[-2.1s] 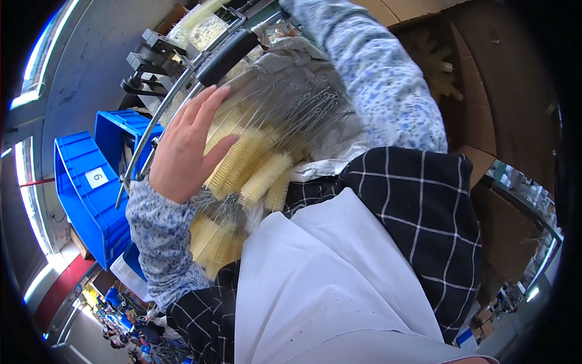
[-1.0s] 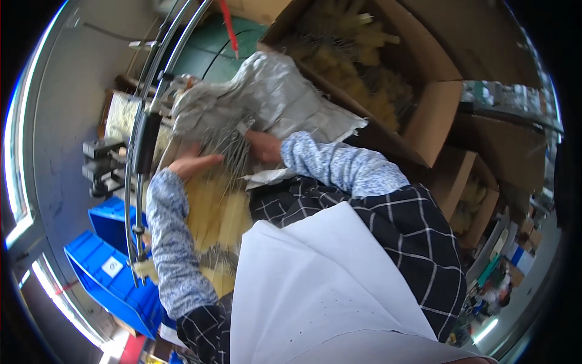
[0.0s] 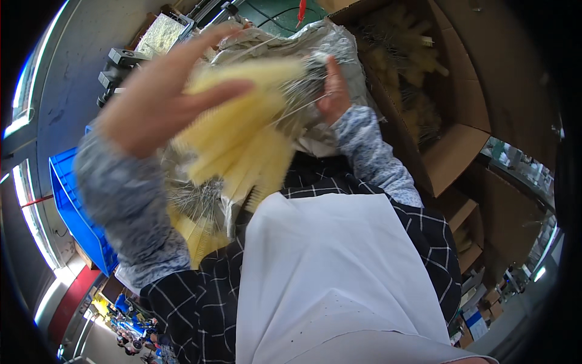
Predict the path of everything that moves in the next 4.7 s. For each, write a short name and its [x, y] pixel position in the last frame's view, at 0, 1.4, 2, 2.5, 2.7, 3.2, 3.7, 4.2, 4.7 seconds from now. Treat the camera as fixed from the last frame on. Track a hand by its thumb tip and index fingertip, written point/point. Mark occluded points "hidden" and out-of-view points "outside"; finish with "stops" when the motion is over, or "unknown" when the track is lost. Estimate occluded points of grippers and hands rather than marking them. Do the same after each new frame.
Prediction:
bunch of yellow bottle brushes: [250, 123] [427, 67] [430, 61] [419, 54] stops
left hand: [232, 83]/[221, 33] [206, 215]/[188, 191] [204, 216]/[186, 189] [197, 211]/[192, 187] [211, 205]/[205, 178] [214, 185]/[203, 157] [199, 235]/[184, 201] [163, 247]/[144, 219] [197, 248]/[176, 231]
right hand: [324, 58]/[311, 56] [396, 80]/[392, 70] [435, 80]/[425, 83] [435, 65]/[424, 68] [436, 81]/[431, 90] [351, 80]/[349, 66] [375, 75]/[378, 63] [373, 74]/[378, 56] [253, 195]/[241, 192]

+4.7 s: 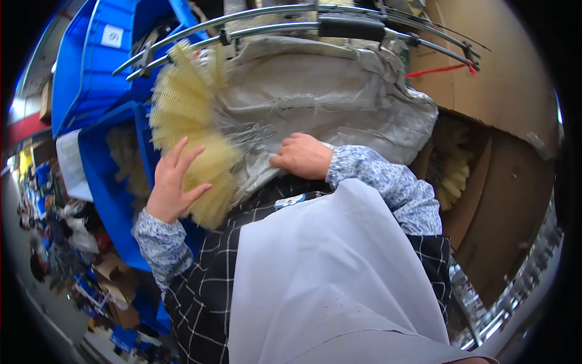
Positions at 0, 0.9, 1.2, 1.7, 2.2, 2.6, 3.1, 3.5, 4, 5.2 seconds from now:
sliding carriage with black handle: [351, 28] [351, 28] [351, 28] [351, 28] [351, 28] [351, 28] [340, 30] [289, 30] [290, 32] [343, 29]
yellow bottle brush: hidden [219, 139] [228, 151] outside outside outside outside outside outside [312, 120]
yellow bottle brush: hidden hidden hidden hidden [194, 166] [200, 166] [193, 155] [187, 158] [209, 149] [274, 53]
left hand: [201, 180]/[196, 146] [193, 160]/[190, 139] [211, 163]/[200, 133] [208, 183]/[215, 160] [180, 183]/[173, 166] [181, 183]/[182, 173] [163, 176]/[155, 166] [155, 182]/[146, 172] [168, 169]/[164, 156] [204, 142]/[199, 111]
right hand: [289, 171]/[282, 160] [235, 145]/[222, 108] [252, 149]/[231, 125] outside outside outside [361, 0]/outside outside outside [312, 49]/[302, 37]

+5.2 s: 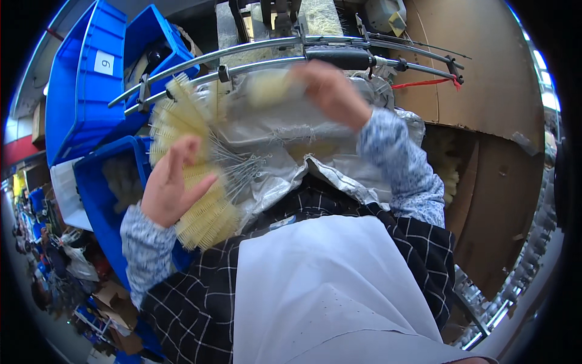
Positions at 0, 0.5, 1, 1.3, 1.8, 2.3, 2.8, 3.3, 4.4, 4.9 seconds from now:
sliding carriage with black handle: [338, 59] [338, 59] [338, 59] [336, 58] [271, 64] [301, 59] [338, 58] stops
yellow bottle brush: [271, 88] [313, 15] [315, 11] [323, 12] [267, 15] [296, 13] [341, 12] [310, 150] stops
yellow bottle brush: hidden hidden [187, 177] [178, 178] [176, 178] [180, 175] [196, 158] [279, 130] [317, 14] [325, 11]
left hand: [210, 181]/[203, 151] [191, 212]/[193, 189] [166, 197]/[162, 172] [149, 200]/[141, 176] [150, 201]/[142, 175] [150, 198]/[141, 175] [155, 176]/[146, 162] [238, 152]/[239, 127] [183, 205]/[178, 181] [167, 192]/[165, 176]
right hand: [308, 83]/[297, 71] [333, 22]/[325, 12] [331, 14]/[327, 2] [353, 25]/[357, 13] [301, 26]/[302, 16] [330, 26]/[330, 16] [381, 21]/[375, 15] [329, 136]/[312, 115] [335, 20]/[326, 10] [354, 26]/[359, 13]

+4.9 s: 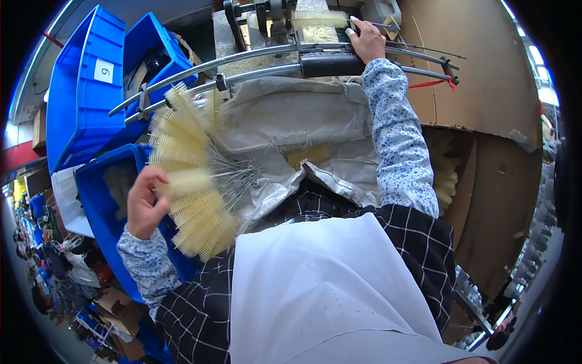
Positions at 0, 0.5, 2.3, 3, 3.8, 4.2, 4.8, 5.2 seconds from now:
sliding carriage with black handle: [333, 64] [275, 69] [332, 65] [332, 65] [268, 72] [284, 69] [334, 65] [334, 65]
yellow bottle brush: [320, 18] [270, 23] [307, 156] [307, 156] [307, 156] [307, 156] [307, 156] hidden
yellow bottle brush: [185, 183] [171, 178] [317, 27] [308, 18] [263, 24] [275, 22] [345, 22] [332, 67]
yellow bottle brush: hidden hidden hidden [207, 186] [176, 185] [183, 173] [187, 155] [265, 147]
left hand: [167, 199]/[165, 182] [143, 203]/[134, 185] [191, 220]/[183, 197] [187, 198]/[188, 185] [147, 199]/[138, 179] [148, 192]/[139, 171] [148, 168]/[145, 146] [243, 156]/[242, 126]
right hand: [349, 32]/[353, 19] [303, 32]/[305, 24] [336, 33]/[329, 26] [327, 22]/[322, 10] [296, 33]/[297, 24] [314, 33]/[313, 24] [386, 35]/[378, 30] [292, 146]/[274, 134]

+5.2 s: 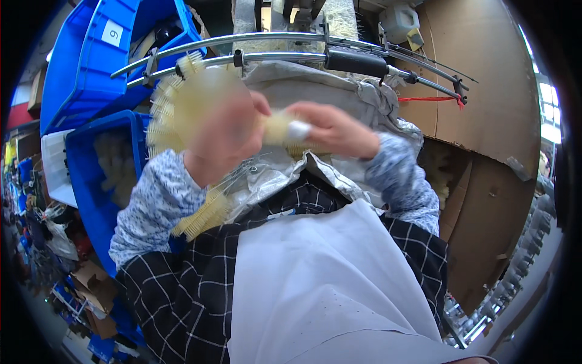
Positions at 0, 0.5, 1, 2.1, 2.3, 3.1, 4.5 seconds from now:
sliding carriage with black handle: [357, 62] [357, 62] [357, 62] [277, 56] [276, 56] [357, 63] [357, 63]
yellow bottle brush: [347, 64] [309, 144] [309, 144] [309, 144] [309, 144] [309, 144] hidden
yellow bottle brush: [277, 129] [334, 19] [331, 13] [278, 10] [278, 11] [356, 19] [303, 142]
yellow bottle brush: hidden hidden [196, 156] [181, 147] [191, 143] [210, 131] [282, 76]
left hand: [255, 135]/[260, 104] [198, 194]/[198, 170] [174, 168]/[181, 144] [151, 167]/[144, 137] [161, 162]/[156, 129] [170, 136]/[176, 111] [211, 174]/[205, 124]
right hand: [303, 133]/[286, 119] [357, 31]/[350, 20] [351, 21]/[341, 12] [313, 24]/[316, 15] [311, 25]/[314, 15] [396, 36]/[388, 29] [322, 85]/[307, 70]

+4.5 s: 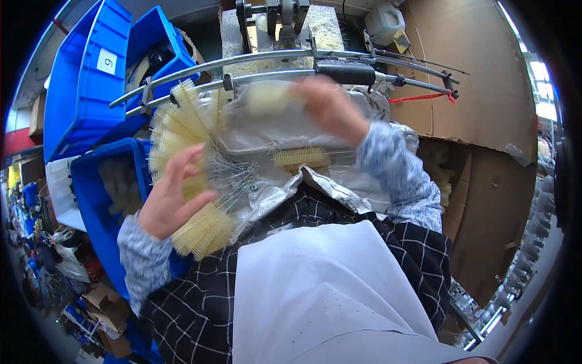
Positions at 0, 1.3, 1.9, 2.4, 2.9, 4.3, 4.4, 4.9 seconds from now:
sliding carriage with black handle: [346, 73] [340, 73] [264, 75] [321, 71] [333, 72] [333, 72] [333, 72] [319, 72]
yellow bottle brush: [270, 96] [329, 25] [263, 27] [312, 24] [359, 36] [302, 159] stops
yellow bottle brush: hidden [178, 193] [179, 190] [177, 178] [200, 161] [311, 28] stops
yellow bottle brush: hidden hidden hidden hidden hidden [200, 198] [201, 194] [173, 194]
left hand: [210, 197]/[200, 152] [157, 207]/[144, 191] [158, 206]/[145, 189] [142, 196]/[134, 183] [174, 166]/[167, 147] [187, 217]/[179, 202] [186, 210]/[178, 195] [147, 208]/[137, 195]
right hand: [310, 100]/[293, 87] [359, 40]/[364, 28] [298, 37]/[300, 30] [348, 38]/[348, 31] [399, 53]/[390, 47] [326, 31]/[314, 25] [328, 30]/[317, 21] [342, 38]/[343, 27]

